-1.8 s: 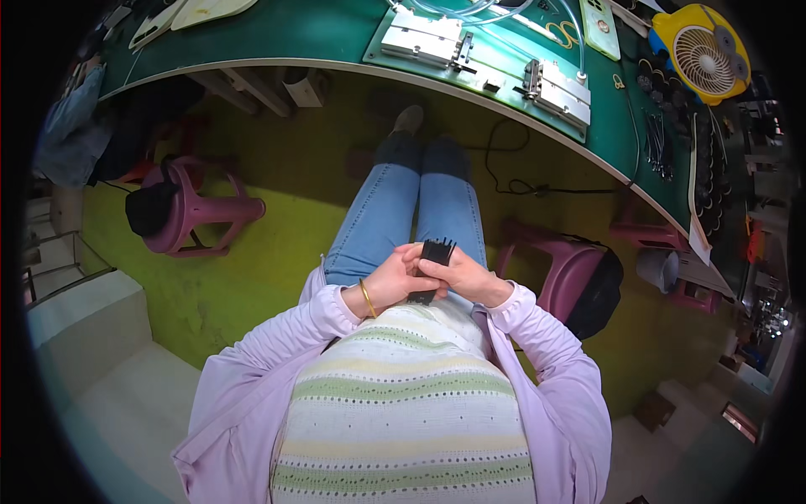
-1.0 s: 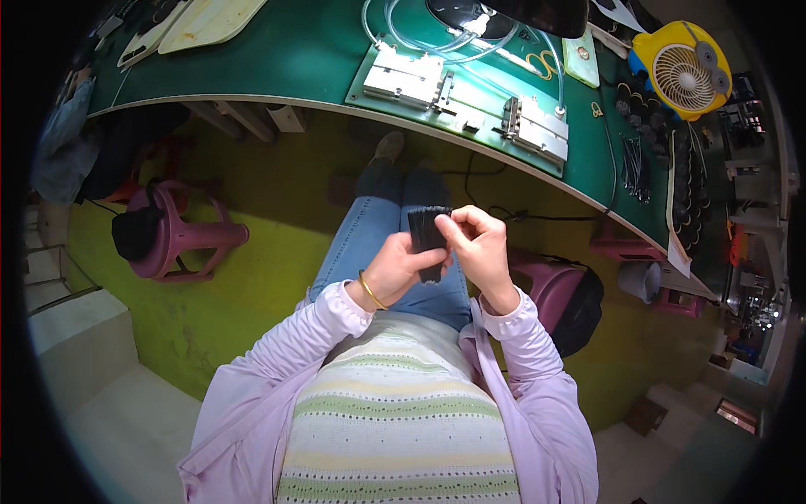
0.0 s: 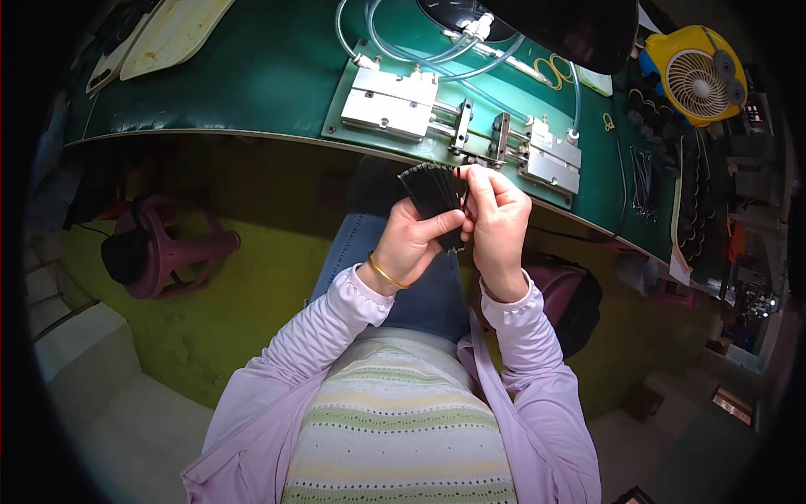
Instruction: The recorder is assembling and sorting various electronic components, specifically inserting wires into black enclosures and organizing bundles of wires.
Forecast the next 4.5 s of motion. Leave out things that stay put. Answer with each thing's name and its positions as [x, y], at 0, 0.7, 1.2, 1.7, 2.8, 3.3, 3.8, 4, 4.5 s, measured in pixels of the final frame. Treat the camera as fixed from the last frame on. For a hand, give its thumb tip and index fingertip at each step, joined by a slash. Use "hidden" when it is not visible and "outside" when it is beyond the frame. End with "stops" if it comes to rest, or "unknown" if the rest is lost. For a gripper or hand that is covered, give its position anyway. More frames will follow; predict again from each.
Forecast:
right hand: [475, 170]/[458, 176] [476, 170]/[460, 178] [478, 166]/[462, 178] [476, 176]/[461, 183] [471, 173]/[458, 189] [470, 188]/[456, 199] [467, 190]/[456, 197] [468, 189]/[456, 196] [469, 182]/[456, 187]

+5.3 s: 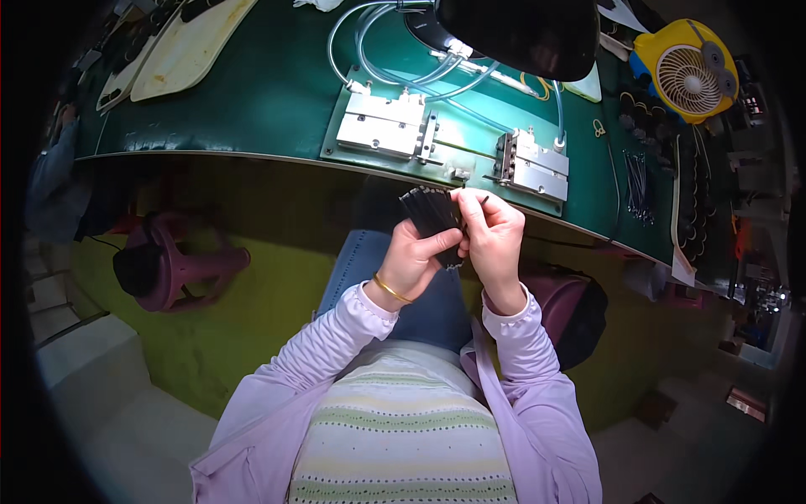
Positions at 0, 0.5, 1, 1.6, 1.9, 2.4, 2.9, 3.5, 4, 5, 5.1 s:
bundle of black wires: [437, 224] [443, 210] [434, 241] [444, 252] [437, 228] [429, 218] [432, 217] [432, 218] [433, 216] [434, 217] [424, 205]
left hand: [457, 233]/[461, 220] [461, 218]/[464, 202] [443, 229]/[452, 211] [461, 258]/[465, 239] [457, 233]/[461, 221] [454, 225]/[455, 211] unknown
right hand: [466, 193]/[452, 198] [469, 179]/[456, 183] [464, 219]/[452, 221] [471, 227]/[460, 229] [467, 191]/[451, 200] [466, 180]/[450, 187] [468, 181]/[452, 188] [468, 180]/[452, 192] [469, 180]/[452, 189] [471, 179]/[457, 188] [465, 172]/[450, 181]

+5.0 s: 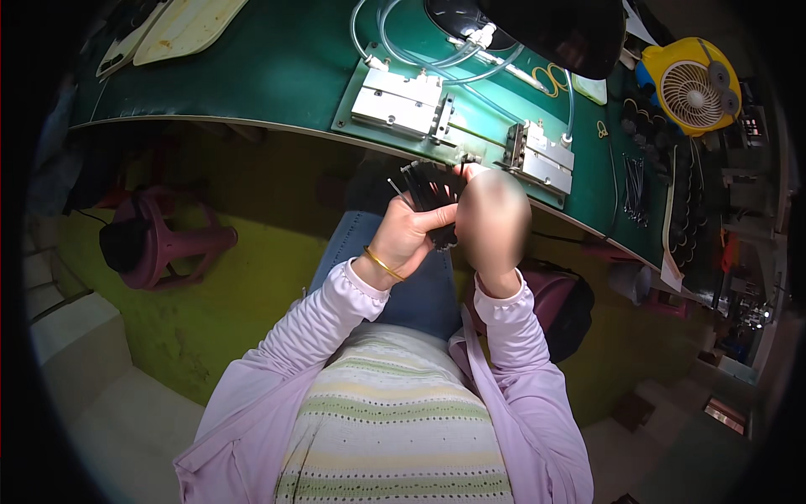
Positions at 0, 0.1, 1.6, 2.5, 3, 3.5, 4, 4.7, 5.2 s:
left hand: [458, 208]/[460, 191] [453, 202]/[456, 185] [451, 211]/[453, 198] [456, 219]/[456, 206] [453, 210]/[451, 202] [455, 208]/[452, 198] [453, 219]/[452, 210] [455, 218]/[454, 208] [454, 211]/[453, 197]

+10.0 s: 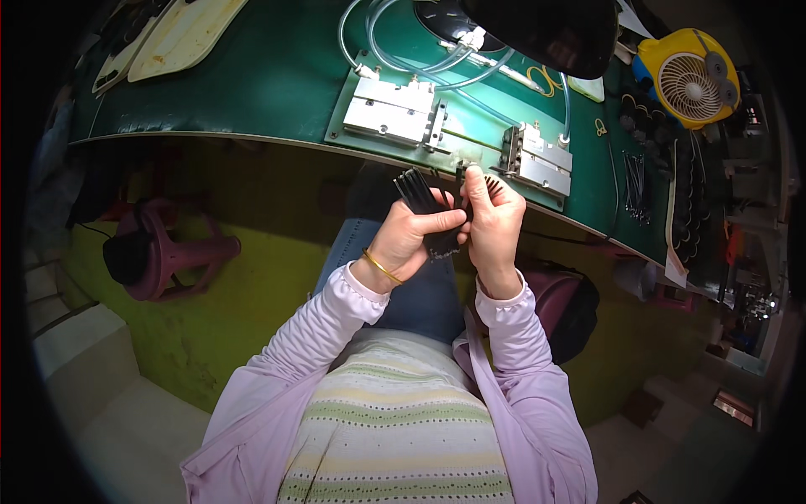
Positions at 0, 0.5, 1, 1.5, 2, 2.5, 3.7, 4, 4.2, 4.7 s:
left hand: [460, 214]/[456, 208] [459, 217]/[452, 208] [466, 216]/[458, 211] [462, 221]/[454, 211] [465, 217]/[454, 214] [464, 222]/[455, 217] [444, 219]/[450, 206] [447, 216]/[453, 201] [447, 219]/[453, 203] [452, 214]/[456, 203]
right hand: [471, 171]/[456, 187] [472, 171]/[454, 181] [472, 168]/[457, 183] [472, 172]/[455, 178] [474, 170]/[458, 181] [470, 175]/[451, 182] [464, 184]/[452, 197] [459, 185]/[449, 186] [459, 180]/[450, 182] [467, 175]/[453, 182]

